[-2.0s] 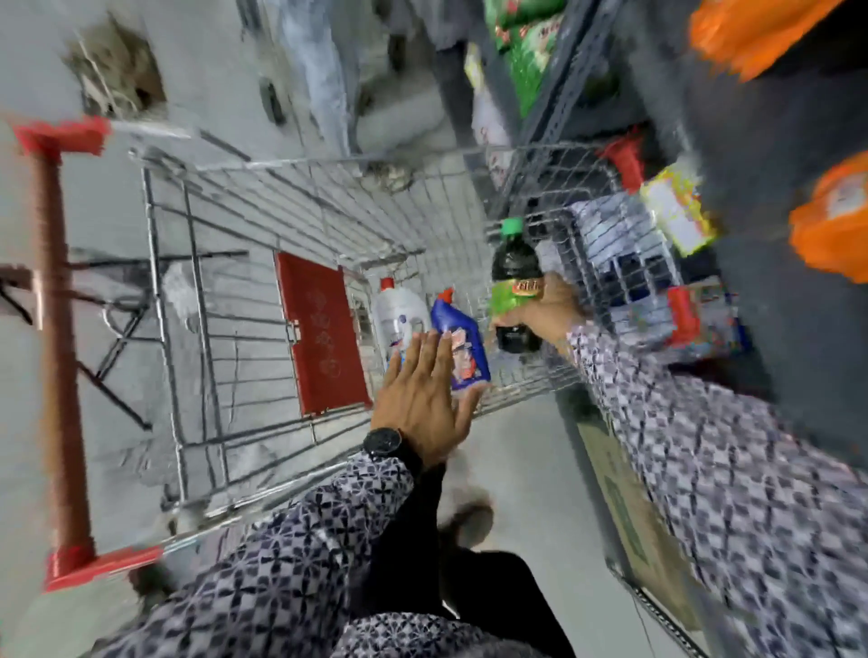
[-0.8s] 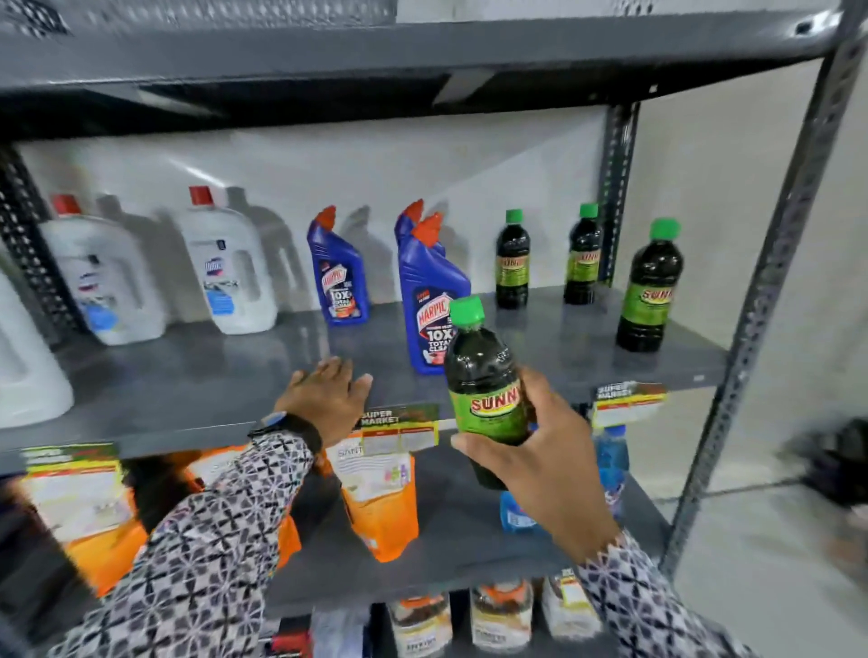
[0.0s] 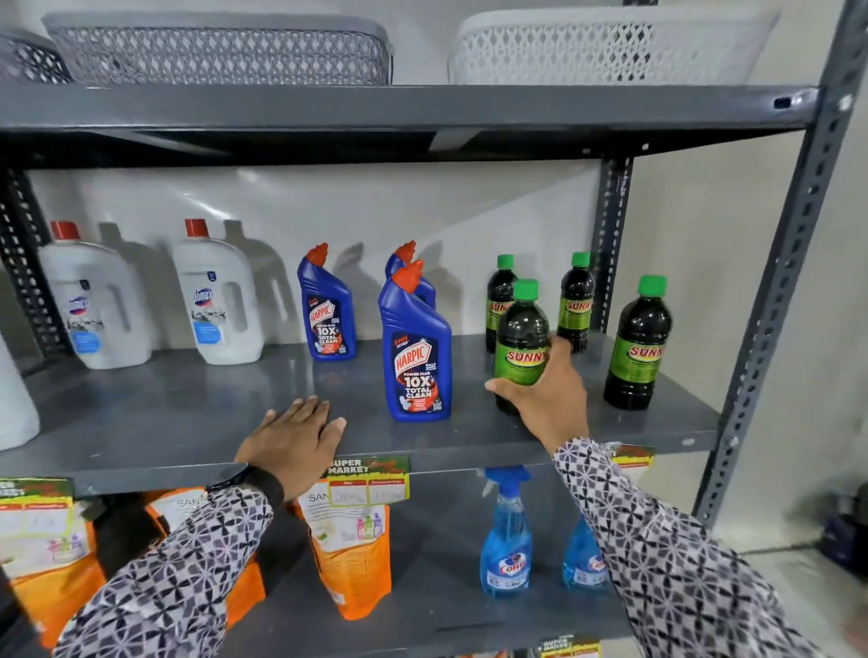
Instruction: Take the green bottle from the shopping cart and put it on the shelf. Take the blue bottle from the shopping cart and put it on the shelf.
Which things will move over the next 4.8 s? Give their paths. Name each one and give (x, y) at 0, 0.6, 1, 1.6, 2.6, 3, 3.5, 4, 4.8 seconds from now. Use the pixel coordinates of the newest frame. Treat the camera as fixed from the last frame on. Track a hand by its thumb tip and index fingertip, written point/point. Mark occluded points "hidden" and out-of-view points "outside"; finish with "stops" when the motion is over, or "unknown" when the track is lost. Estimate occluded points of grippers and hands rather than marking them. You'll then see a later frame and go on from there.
blue Harpic bottle with red cap: outside outside outside outside outside (337, 543) (450, 527) (270, 357) (184, 380)
left hand: (340, 419)/(325, 396) (314, 446)/(308, 405) outside outside outside (315, 595)/(324, 544) (427, 567)/(431, 514) (260, 398)/(260, 353) (48, 605)/(45, 574)
right hand: (488, 385)/(536, 348) (486, 389)/(508, 346) outside/(95, 631) outside outside (365, 594)/(371, 543) (478, 570)/(477, 516) (297, 388)/(306, 352) (162, 550)/(148, 529)

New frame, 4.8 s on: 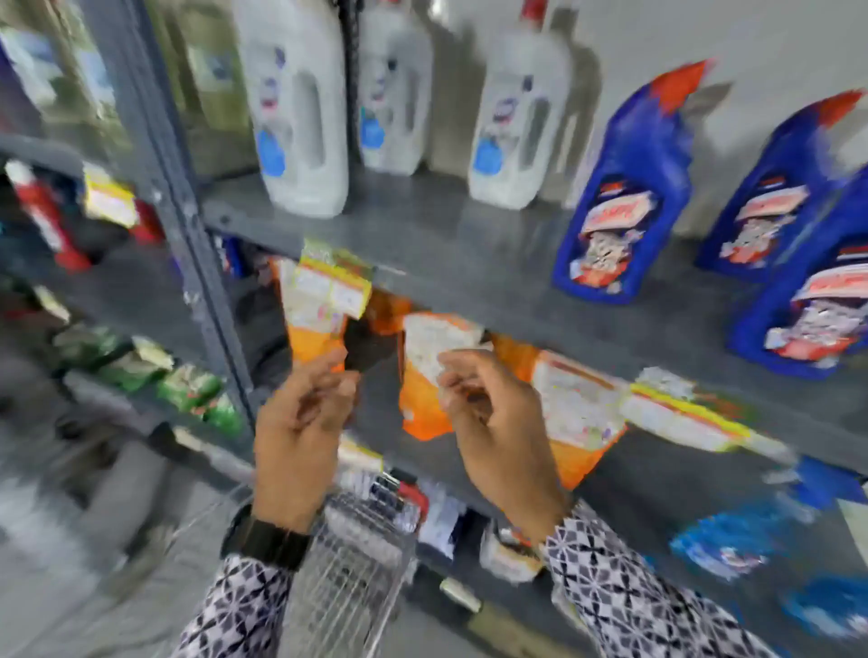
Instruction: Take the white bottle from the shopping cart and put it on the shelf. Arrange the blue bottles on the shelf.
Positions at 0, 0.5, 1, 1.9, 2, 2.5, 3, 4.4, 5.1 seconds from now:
blue Harpic bottle with red cap: (627, 198) (627, 198) (627, 198) (627, 198) (627, 198) (627, 198) (627, 198) (627, 198) (645, 207)
white Domex bottle with red cap: outside outside outside (437, 377) (611, 288) outside (727, 205) (461, 165) (461, 157)
left hand: (349, 389)/(346, 361) outside outside (382, 399)/(396, 344) (547, 311)/(562, 230) outside (662, 199)/(688, 146) (424, 238)/(427, 188) (588, 270)/(590, 236)
right hand: (448, 389)/(440, 363) (248, 649)/(245, 647) outside (497, 411)/(488, 385) (712, 337)/(691, 265) outside (791, 282)/(829, 202) (460, 253)/(495, 202) (605, 283)/(640, 242)

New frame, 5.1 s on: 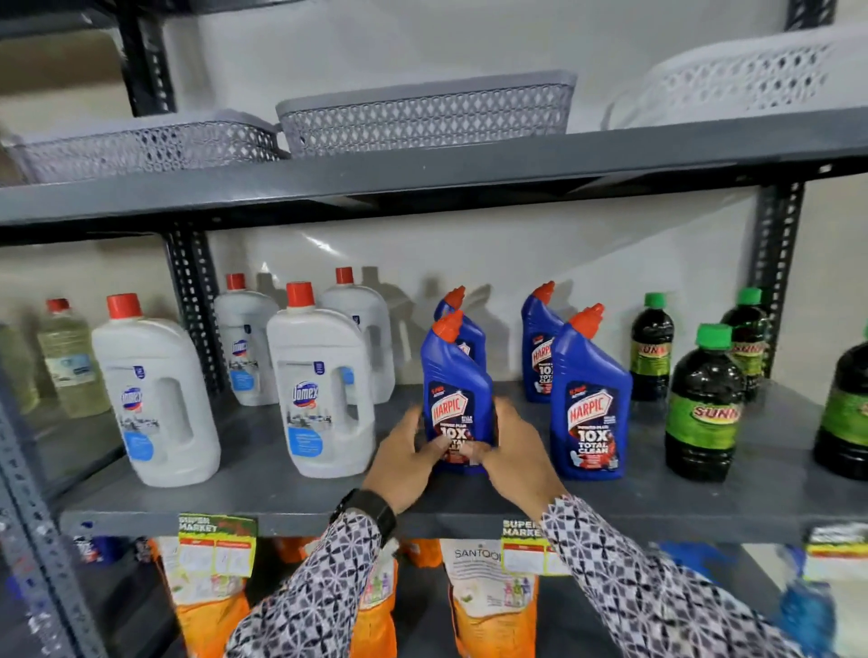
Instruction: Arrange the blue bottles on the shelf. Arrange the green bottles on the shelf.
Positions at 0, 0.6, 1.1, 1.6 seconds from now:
left hand: (447, 440)/(441, 411) (458, 454)/(441, 416) (491, 478)/(498, 457) (725, 423)/(693, 398)
right hand: (464, 446)/(478, 404) (480, 453)/(494, 403) (654, 473)/(651, 428) (728, 461)/(727, 405)

